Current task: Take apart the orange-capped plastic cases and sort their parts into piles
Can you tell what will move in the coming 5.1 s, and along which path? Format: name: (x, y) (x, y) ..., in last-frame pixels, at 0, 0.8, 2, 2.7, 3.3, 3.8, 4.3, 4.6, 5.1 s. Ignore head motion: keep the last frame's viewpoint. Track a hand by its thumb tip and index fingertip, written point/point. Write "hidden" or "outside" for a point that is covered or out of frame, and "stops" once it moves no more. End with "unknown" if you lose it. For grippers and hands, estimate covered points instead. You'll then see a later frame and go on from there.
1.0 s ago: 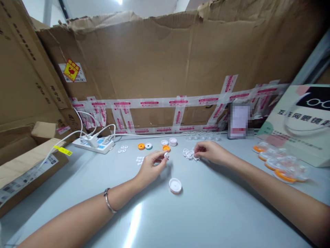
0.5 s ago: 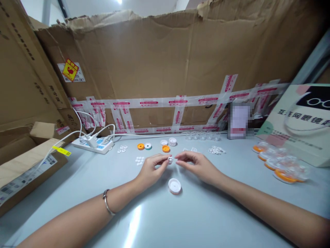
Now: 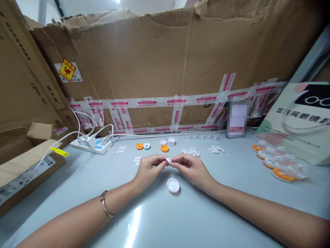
white lens holder stem: (168, 161) (172, 164) (168, 161) (168, 160) (166, 158) (167, 160) (168, 162) (171, 164) (215, 145)
white basket lid: (169, 161) (173, 165) (173, 161) (173, 160) (187, 142) (193, 156) hidden hidden hidden
left hand: (166, 161)/(170, 161) (171, 166)/(175, 162) (170, 165)/(171, 160) (170, 164)/(170, 161) (168, 161)/(167, 158) (169, 163)/(169, 160) (170, 167)/(171, 162) (172, 170)/(173, 164) (168, 166)/(172, 161)
right hand: (171, 164)/(171, 163) (172, 162)/(168, 165) (174, 157)/(172, 160) (171, 164)/(171, 160) (185, 145)/(185, 141) (192, 159)/(188, 155) (177, 158)/(178, 162) (170, 166)/(170, 168) (216, 146)/(216, 146)

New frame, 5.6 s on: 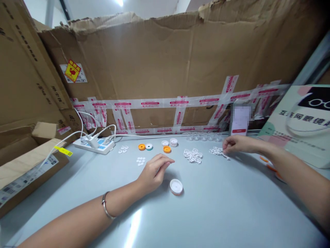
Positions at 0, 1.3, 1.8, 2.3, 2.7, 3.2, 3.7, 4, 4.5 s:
white round cap: (176, 186) (176, 183) (177, 183) (179, 182) (183, 149) (165, 141) stops
orange cap: hidden hidden hidden (174, 187) (177, 186) (176, 186) (177, 185) (177, 184) (181, 184)
left hand: (168, 163)/(176, 164) (178, 196)/(174, 182) (176, 195)/(176, 183) (176, 194)/(176, 182) (179, 196)/(177, 183) (178, 197)/(177, 183) (180, 200)/(176, 182) (181, 197)/(181, 181) (179, 186)/(178, 185)
right hand: (225, 151)/(227, 151) (182, 192)/(181, 186) (176, 190)/(184, 186) (178, 187)/(181, 184) (184, 154)/(180, 145) (163, 142)/(164, 140) (167, 149)/(166, 149) (182, 195)/(180, 178) (181, 191)/(179, 182)

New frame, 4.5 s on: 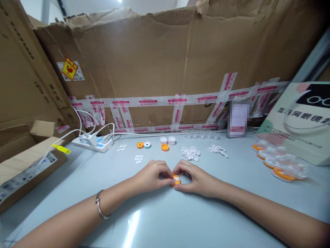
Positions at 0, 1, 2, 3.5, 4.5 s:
small white gear: (174, 180) hidden (136, 162) hidden hidden
small white gear: (177, 179) (176, 179) (176, 180) hidden (137, 160)
left hand: (175, 183)/(174, 182) (157, 167)/(158, 170) (135, 162)/(135, 163) (176, 180)/(172, 183) (135, 158)/(135, 160)

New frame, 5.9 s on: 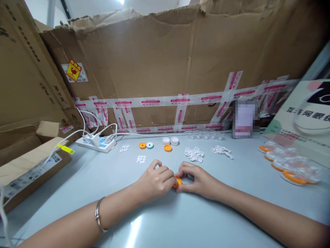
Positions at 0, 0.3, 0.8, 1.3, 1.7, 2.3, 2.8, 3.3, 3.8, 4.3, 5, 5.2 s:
orange cap: (178, 183) (178, 182) (178, 183) (176, 182) (176, 182) (176, 183) (175, 183) (176, 182) (142, 146) (151, 154) stops
left hand: (175, 179)/(172, 182) (173, 179)/(172, 184) (174, 179)/(171, 183) (172, 172)/(172, 176) (163, 162)/(163, 163) (119, 162)/(117, 164) (134, 145)/(133, 149) (177, 191)/(173, 182) (142, 148)/(141, 147) (150, 151)/(149, 152) (145, 155)/(146, 161) (145, 158)/(146, 165)
right hand: (175, 191)/(178, 183) (176, 192)/(178, 183) (175, 191)/(178, 183) (175, 192)/(175, 182) (175, 192)/(175, 182) (175, 192)/(175, 182) (176, 192)/(176, 183) (175, 193)/(176, 181) (177, 188)/(175, 169) (176, 184)/(174, 170) (177, 180)/(175, 170) (177, 180)/(175, 171)

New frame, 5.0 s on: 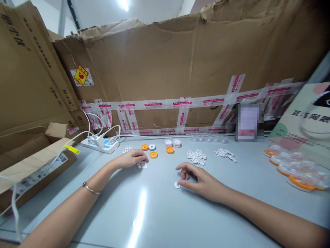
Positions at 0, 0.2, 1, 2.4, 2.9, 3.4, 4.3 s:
white gear disc: (177, 185) (177, 185) (177, 185) hidden hidden (133, 148) hidden
orange and white case cap: (269, 153) (269, 153) (269, 153) hidden (196, 168) (179, 178) (179, 178)
clear plastic cup: (274, 149) (274, 149) (274, 149) hidden (200, 161) (182, 171) (181, 171)
white lens basket holder: hidden hidden hidden hidden (201, 162) (183, 172) (182, 172)
left hand: (148, 157)/(149, 162) (148, 160)/(148, 166) (172, 183)/(182, 179) (171, 183)/(174, 189) (134, 149)/(137, 151) (130, 149)/(134, 147) (153, 161)/(158, 157)
right hand: (178, 181)/(176, 172) (179, 181)/(177, 172) (180, 171)/(178, 171) unknown

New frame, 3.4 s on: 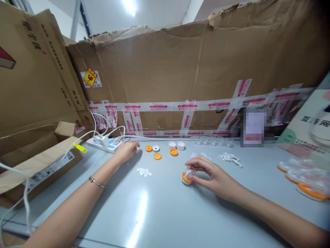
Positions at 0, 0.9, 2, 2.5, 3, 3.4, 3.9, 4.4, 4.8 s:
clear plastic cup: (190, 172) (189, 172) (185, 170) (185, 171) (187, 172) (186, 172) (185, 170) (187, 169) (233, 134)
left hand: (135, 149)/(139, 148) (159, 162)/(163, 158) (187, 182)/(182, 175) stops
right hand: (190, 175)/(185, 167) (188, 175)/(184, 170) (183, 176)/(186, 172) (186, 177)/(184, 162) (190, 177)/(182, 163) (186, 178)/(183, 160) (186, 176)/(186, 161) (185, 177)/(183, 161) (225, 138)/(230, 132)

